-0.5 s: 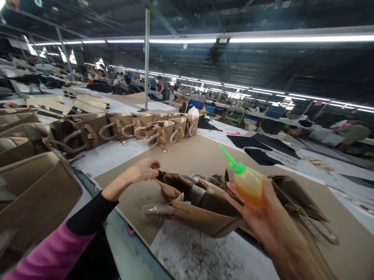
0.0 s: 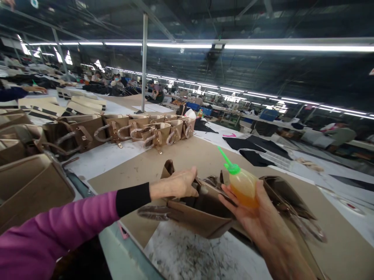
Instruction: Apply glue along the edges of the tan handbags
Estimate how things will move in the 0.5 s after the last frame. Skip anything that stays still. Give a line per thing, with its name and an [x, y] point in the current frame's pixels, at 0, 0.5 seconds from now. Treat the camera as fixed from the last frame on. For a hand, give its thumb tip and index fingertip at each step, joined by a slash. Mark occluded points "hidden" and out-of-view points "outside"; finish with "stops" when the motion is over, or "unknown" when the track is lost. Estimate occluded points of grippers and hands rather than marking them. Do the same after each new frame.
left hand: [200, 199]/[198, 181] [200, 204]/[197, 194]

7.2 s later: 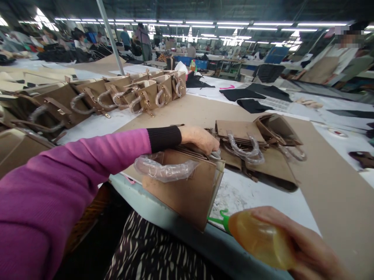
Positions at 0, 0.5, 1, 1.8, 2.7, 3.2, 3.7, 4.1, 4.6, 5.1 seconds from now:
tan handbag with plastic-wrapped handles: [184, 183] [180, 170] [176, 158] [179, 152] [176, 154] [174, 155] [172, 159] [167, 167] [162, 172] [162, 175]
glue squeeze bottle with green nozzle: [261, 237] [257, 218] [244, 192] [234, 189] [235, 178] [229, 181] [228, 180] [227, 184] [226, 189] [225, 195]
right hand: [267, 240]/[255, 221] [256, 225]/[258, 203] [261, 186]/[248, 182] [244, 181]/[240, 179] [236, 177]/[244, 168] [231, 177]/[235, 171] [229, 176]/[233, 174] [228, 179]/[231, 179] [227, 183]/[228, 183] [226, 188]/[226, 188]

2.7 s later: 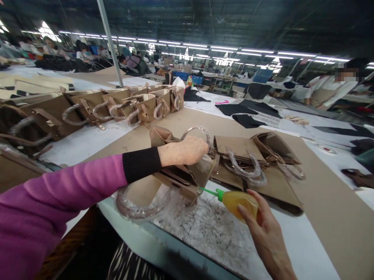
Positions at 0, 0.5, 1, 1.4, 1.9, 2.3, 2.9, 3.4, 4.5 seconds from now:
tan handbag with plastic-wrapped handles: [176, 176] [173, 177] [171, 182] [166, 192] [160, 199] stops
glue squeeze bottle with green nozzle: [240, 204] [232, 206] [231, 205] [231, 210] [230, 216] [230, 225] [229, 239] [230, 256] [229, 263]
right hand: [241, 203]/[247, 191] [235, 203]/[238, 194] [232, 201]/[236, 197] [231, 205]/[234, 203] [231, 210]/[232, 208] [231, 217]/[230, 215] [229, 228]/[227, 229] [231, 242]/[228, 241] [230, 248]/[224, 248]

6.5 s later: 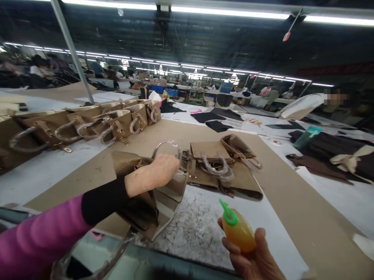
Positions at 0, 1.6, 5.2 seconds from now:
tan handbag with plastic-wrapped handles: [149, 194] [151, 189] [184, 194]
glue squeeze bottle with green nozzle: [238, 230] hidden [228, 166]
left hand: [165, 172]/[169, 174] [168, 169]/[171, 172] [170, 184]/[158, 177]

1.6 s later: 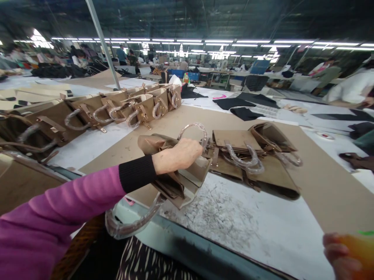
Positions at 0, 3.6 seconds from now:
tan handbag with plastic-wrapped handles: [174, 171] [209, 181]
left hand: [192, 154]/[194, 157] [193, 170]/[180, 161]

